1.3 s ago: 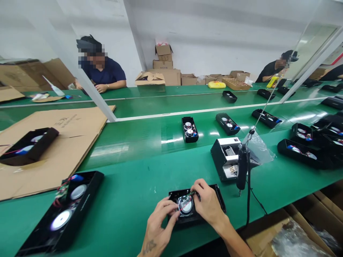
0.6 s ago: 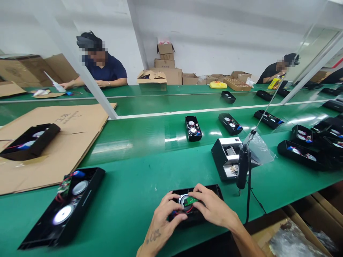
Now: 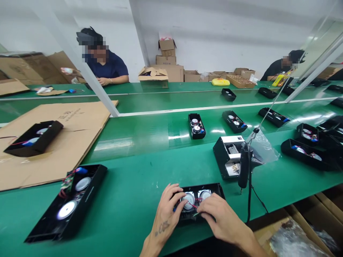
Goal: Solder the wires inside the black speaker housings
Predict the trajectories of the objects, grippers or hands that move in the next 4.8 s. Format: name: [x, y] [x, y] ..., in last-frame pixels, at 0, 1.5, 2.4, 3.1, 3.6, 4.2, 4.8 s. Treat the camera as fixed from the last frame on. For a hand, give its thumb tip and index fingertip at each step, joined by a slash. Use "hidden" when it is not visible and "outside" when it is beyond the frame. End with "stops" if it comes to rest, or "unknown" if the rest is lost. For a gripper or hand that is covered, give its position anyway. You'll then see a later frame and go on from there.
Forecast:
black speaker housing: [197, 202] [198, 188] [199, 188] [198, 187] [199, 199] [197, 201] [200, 194]
small green circuit board with wires: [196, 213] hidden hidden hidden [205, 204] stops
black electric screwdriver: [244, 166] [244, 166] [244, 166] [244, 166] [244, 166] [260, 175] [264, 156]
left hand: [183, 199]/[186, 197] [191, 200]/[180, 196] [183, 190]/[175, 190] [187, 191]/[180, 191] [192, 220]/[191, 212] [192, 220]/[189, 212] [199, 210]/[194, 207]
right hand: [204, 214]/[197, 217] [196, 198]/[186, 188] [193, 198]/[188, 191] [192, 197]/[190, 191] [221, 189]/[218, 180] [250, 170]/[253, 168] [245, 153]/[250, 155]

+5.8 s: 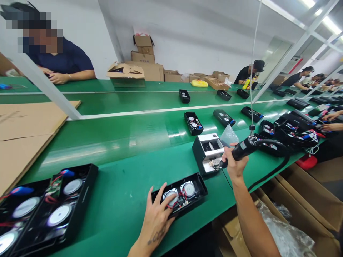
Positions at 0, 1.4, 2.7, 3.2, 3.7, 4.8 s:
black speaker housing: [180, 196] [181, 197] [181, 195] [182, 197] [176, 199] [175, 201]
black electric screwdriver: [240, 151] [238, 177] hidden hidden hidden [247, 184]
left hand: [177, 214]/[174, 209] [178, 215]/[174, 211] [180, 213]/[178, 210] [179, 211]/[178, 210] [174, 216]/[169, 214] [183, 217]/[183, 207]
right hand: [225, 147]/[231, 147] [220, 177]/[224, 170] unknown

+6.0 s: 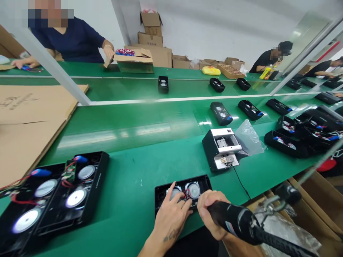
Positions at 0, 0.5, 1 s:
black electric screwdriver: hidden [242, 208] [254, 218]

